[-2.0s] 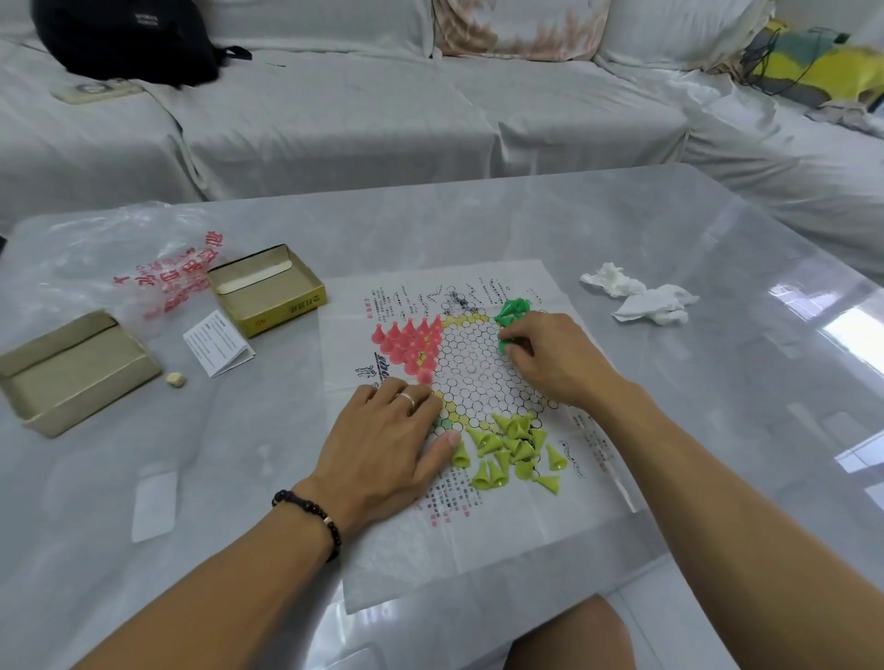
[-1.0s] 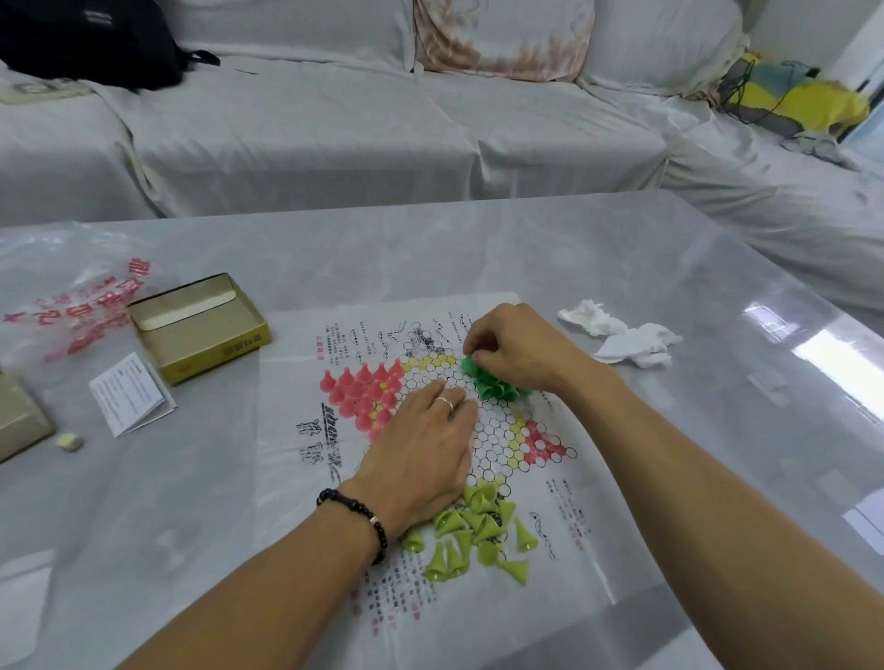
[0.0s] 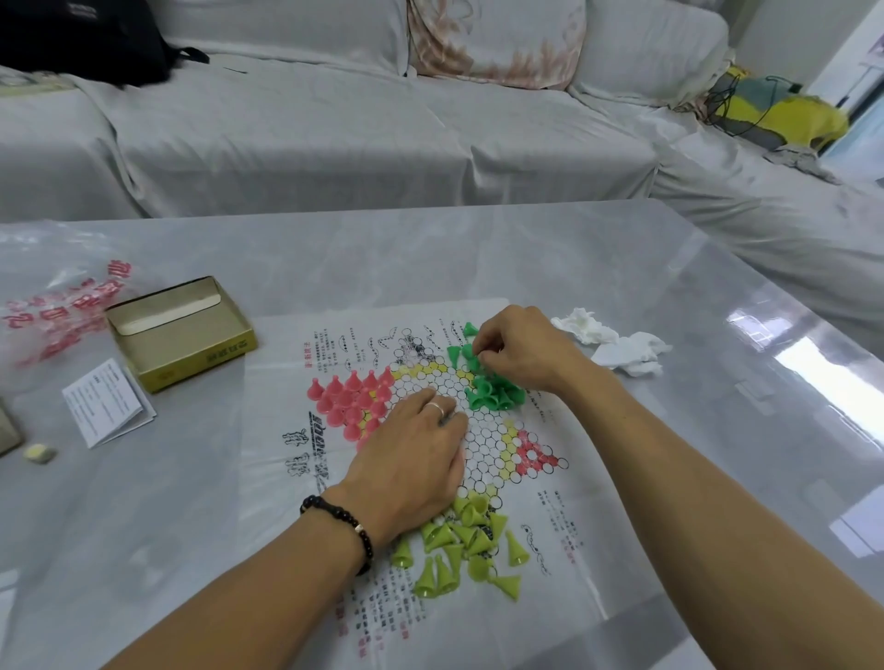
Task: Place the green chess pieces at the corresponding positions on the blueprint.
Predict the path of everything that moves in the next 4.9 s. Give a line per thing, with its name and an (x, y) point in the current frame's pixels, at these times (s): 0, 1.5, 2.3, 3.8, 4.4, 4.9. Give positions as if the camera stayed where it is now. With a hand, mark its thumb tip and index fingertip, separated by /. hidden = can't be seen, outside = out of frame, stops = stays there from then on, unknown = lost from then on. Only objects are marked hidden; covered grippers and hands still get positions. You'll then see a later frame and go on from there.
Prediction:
left hand: (468, 431)/(468, 407) (470, 431)/(470, 405) (469, 432)/(468, 403) (468, 432)/(468, 409) (496, 450)/(486, 424) (513, 474)/(495, 443)
right hand: (490, 349)/(472, 352) (499, 380)/(489, 378) (470, 375)/(459, 373) (487, 387)/(480, 363) (568, 387)/(555, 395) (605, 432)/(576, 428)

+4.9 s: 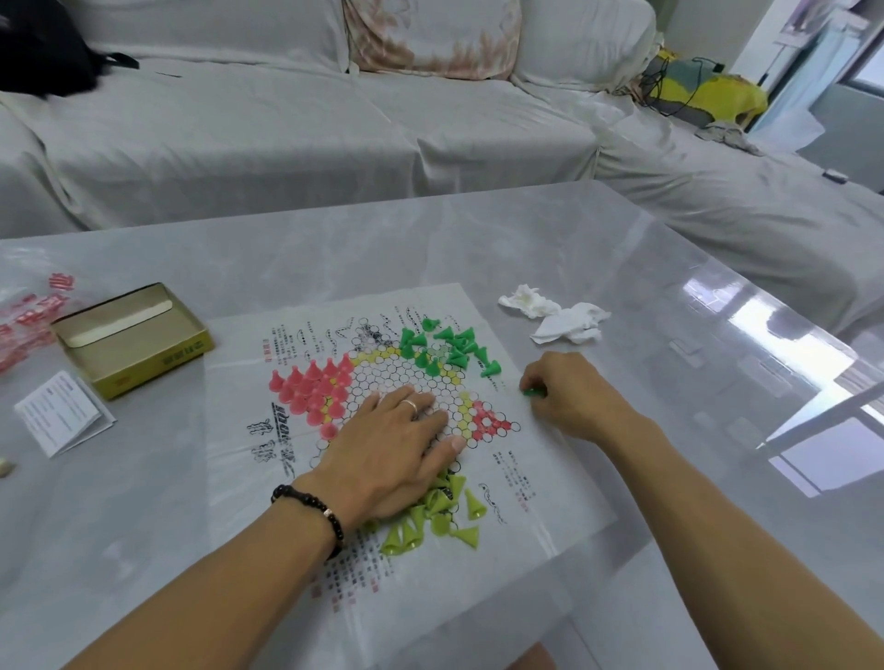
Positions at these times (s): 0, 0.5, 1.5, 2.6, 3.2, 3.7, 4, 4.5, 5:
green cone piece: (530, 391) (456, 375) (445, 378) stops
green cone piece: hidden hidden (492, 372) (457, 386) stops
right hand: (551, 394)/(526, 394) (460, 374)/(453, 357) (497, 369)/(489, 366) (467, 354)/(457, 347) (478, 359)/(471, 355) (463, 344)/(453, 342) (467, 358)/(456, 356) (487, 369)/(468, 365) (490, 389)/(484, 386)

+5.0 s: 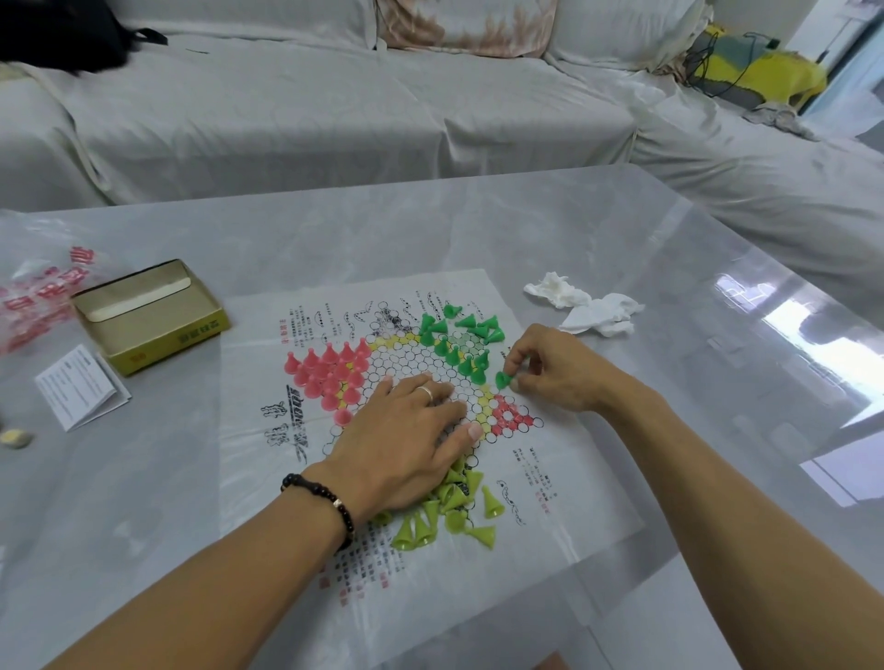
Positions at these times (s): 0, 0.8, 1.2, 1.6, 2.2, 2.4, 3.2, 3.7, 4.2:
left hand: (480, 422)/(470, 403) (479, 420)/(470, 407) (476, 421)/(470, 410) (477, 420)/(470, 408) (476, 420)/(470, 405) (482, 423)/(469, 402) (468, 398)/(441, 397) stops
right hand: (512, 381)/(506, 378) (486, 325)/(465, 323) (477, 339)/(462, 337) (474, 339)/(461, 333) (543, 358)/(521, 346) (543, 354)/(530, 359) (476, 315)/(460, 312) (464, 331)/(448, 329) (447, 315)/(433, 305)

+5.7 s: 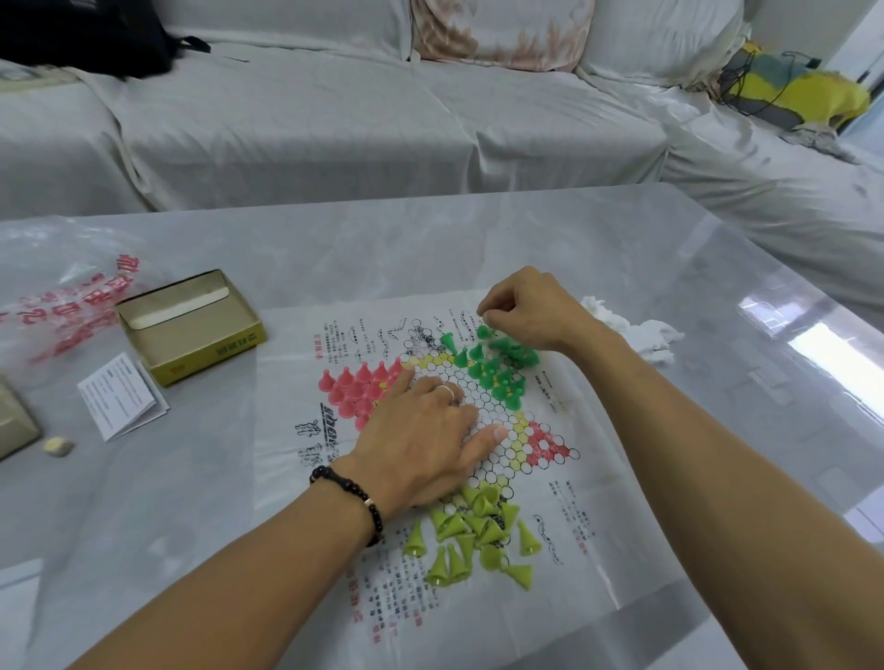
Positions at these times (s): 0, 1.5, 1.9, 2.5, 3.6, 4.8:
left hand: (506, 423)/(470, 425) (516, 425)/(483, 405) (518, 422)/(479, 419) (516, 414)/(476, 428) stops
right hand: (490, 312)/(476, 311) (539, 358)/(523, 360) (533, 364)/(513, 366) (540, 364)/(522, 358) (520, 329)/(517, 329) (517, 319)/(512, 325)

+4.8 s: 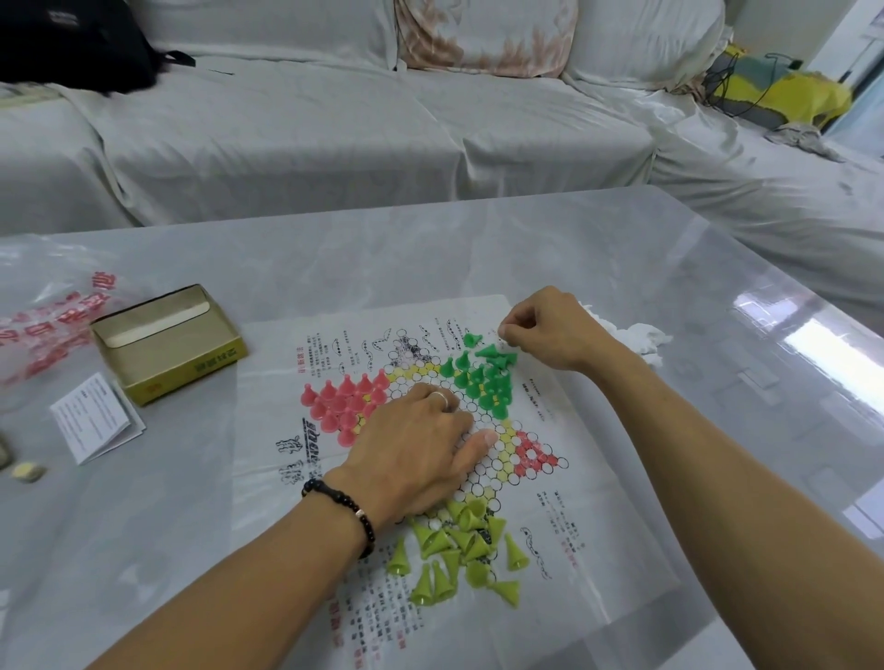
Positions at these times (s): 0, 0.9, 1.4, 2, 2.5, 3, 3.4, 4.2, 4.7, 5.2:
green cone piece: (471, 340) (486, 306) (491, 342) hidden hidden hidden hidden hidden hidden hidden
right hand: (502, 327)/(497, 333) (496, 309)/(482, 308) (491, 327)/(487, 334) (486, 340)/(478, 343) (505, 346)/(500, 347) (513, 342)/(500, 339) (527, 359)/(518, 355) (511, 358)/(501, 354) (501, 328)/(486, 322) (488, 338)/(478, 335)

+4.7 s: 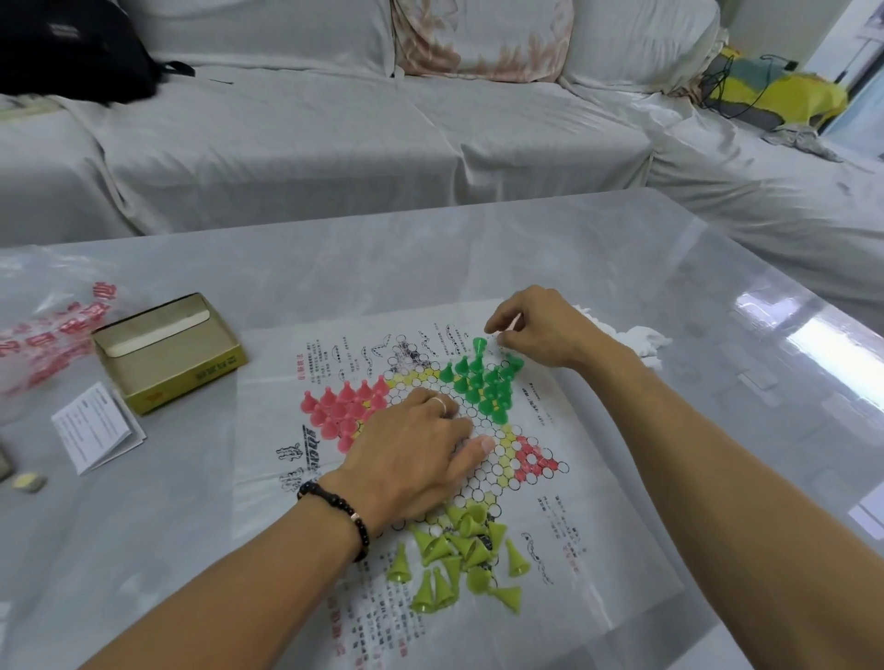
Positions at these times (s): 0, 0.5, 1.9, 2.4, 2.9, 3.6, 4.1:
green cone piece: (479, 345) (477, 345) (492, 362) stops
right hand: (499, 333)/(485, 327) (487, 343)/(477, 340) (502, 333)/(491, 327) (509, 357)/(511, 354) (520, 334)/(510, 337) (508, 344)/(501, 347) (531, 351)/(518, 353)

